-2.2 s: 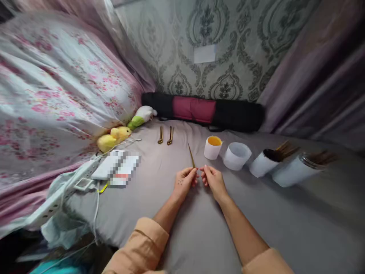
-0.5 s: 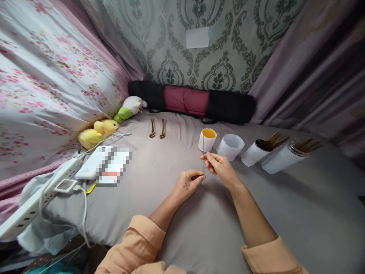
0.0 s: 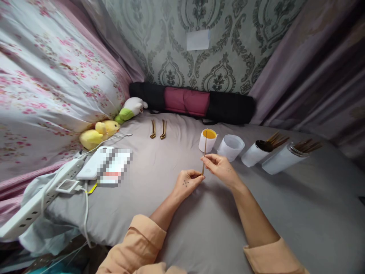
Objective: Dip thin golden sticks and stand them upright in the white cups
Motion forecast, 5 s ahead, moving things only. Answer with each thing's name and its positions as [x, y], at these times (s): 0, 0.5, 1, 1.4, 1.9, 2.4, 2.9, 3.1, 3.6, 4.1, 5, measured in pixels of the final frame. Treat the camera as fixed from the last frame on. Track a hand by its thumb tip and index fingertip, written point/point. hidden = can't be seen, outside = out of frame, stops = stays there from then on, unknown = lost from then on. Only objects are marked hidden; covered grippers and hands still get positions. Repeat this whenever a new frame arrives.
thin golden stick: [205, 155] [206, 156] [208, 156] [213, 159] [217, 158] [219, 160] [220, 160] [220, 161] [241, 148] [263, 124] [242, 135]
left hand: [205, 176]/[204, 179] [207, 176]/[204, 178] [203, 173]/[203, 175] [203, 176]/[204, 173] [204, 180]/[205, 176] [205, 181]/[206, 177] [205, 181]/[206, 177] [205, 179]/[206, 176] [197, 171]/[200, 171] [193, 168]/[196, 168] [192, 167]/[196, 167]
right hand: [204, 158]/[202, 160] [205, 160]/[203, 162] [207, 159]/[205, 162] [211, 160]/[208, 162] [214, 160]/[211, 162] [227, 148]/[223, 151] [236, 140]/[230, 144] [238, 140]/[234, 144] [267, 124]/[261, 130] [297, 99]/[287, 105] [251, 119]/[247, 123]

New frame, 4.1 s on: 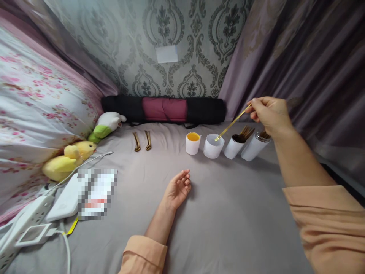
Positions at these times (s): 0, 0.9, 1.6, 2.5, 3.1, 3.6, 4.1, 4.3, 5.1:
thin golden stick: [234, 122] [220, 133] [215, 138] stops
right hand: [252, 99]/[247, 105] [224, 119]/[223, 122] [217, 125]/[215, 128] [217, 124]/[214, 127] [217, 126]/[213, 127] [217, 127]/[214, 128] [219, 127]/[216, 128] [221, 125]/[218, 128] [222, 127]/[221, 134]

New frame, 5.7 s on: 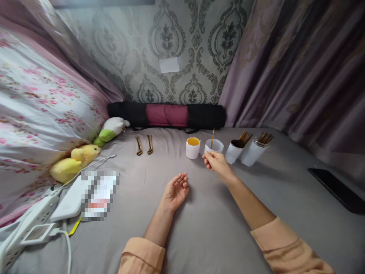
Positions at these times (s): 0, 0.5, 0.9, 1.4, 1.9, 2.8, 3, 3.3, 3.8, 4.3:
left hand: [182, 175]/[186, 174] [182, 175]/[185, 175] [185, 176]/[186, 175] [178, 168]/[179, 167] [167, 160]/[168, 160] unknown
right hand: [205, 150]/[203, 158] [193, 162]/[191, 169] [192, 166]/[190, 173] stops

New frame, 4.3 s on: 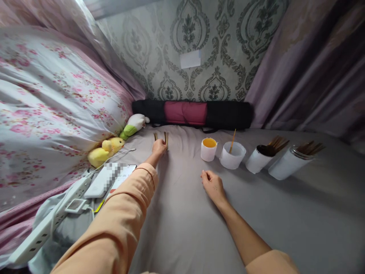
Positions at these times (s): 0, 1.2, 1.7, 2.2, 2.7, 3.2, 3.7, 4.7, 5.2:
thin golden stick: hidden hidden [165, 140] [167, 141] [169, 142] [169, 144] [180, 154] [188, 163] [196, 158]
right hand: [204, 172]/[201, 178] [203, 172]/[201, 178] [203, 172]/[201, 178] [203, 172]/[201, 178] [203, 172]/[201, 179] [203, 172]/[201, 179] [204, 171]/[201, 177] [204, 170]/[201, 172] [206, 169]/[202, 171]

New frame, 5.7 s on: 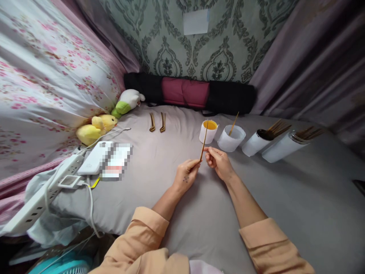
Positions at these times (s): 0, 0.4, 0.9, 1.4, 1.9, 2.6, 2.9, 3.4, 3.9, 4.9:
thin golden stick: [204, 142] [207, 145] [209, 146] [209, 146] [208, 148] [211, 148] [214, 149] [217, 151] [219, 151] [220, 152]
left hand: [200, 165]/[205, 161] [201, 167]/[207, 163] [201, 167]/[206, 164] [201, 163]/[204, 164] [201, 165]/[204, 164] [202, 170]/[205, 165] [205, 171]/[208, 168] [206, 174]/[209, 170] [207, 174]/[209, 170] [204, 172]/[207, 169]
right hand: [210, 148]/[204, 150] [210, 148]/[203, 151] [207, 150]/[204, 153] [208, 150]/[204, 152] [209, 150]/[203, 152] [208, 153]/[204, 153] [210, 153]/[207, 154] [221, 141]/[216, 143] [229, 133]/[223, 136] [237, 131]/[232, 135]

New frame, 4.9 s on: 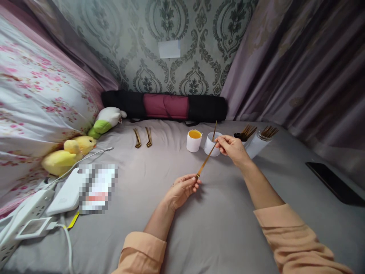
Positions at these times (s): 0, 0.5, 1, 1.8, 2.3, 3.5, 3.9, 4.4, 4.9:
thin golden stick: [208, 158] [222, 148] [223, 140] [225, 129] [220, 133] [217, 133] stops
left hand: [197, 179]/[199, 176] [192, 175]/[195, 173] [190, 174]/[194, 172] stops
right hand: [218, 137]/[215, 141] [237, 126]/[234, 130] unknown

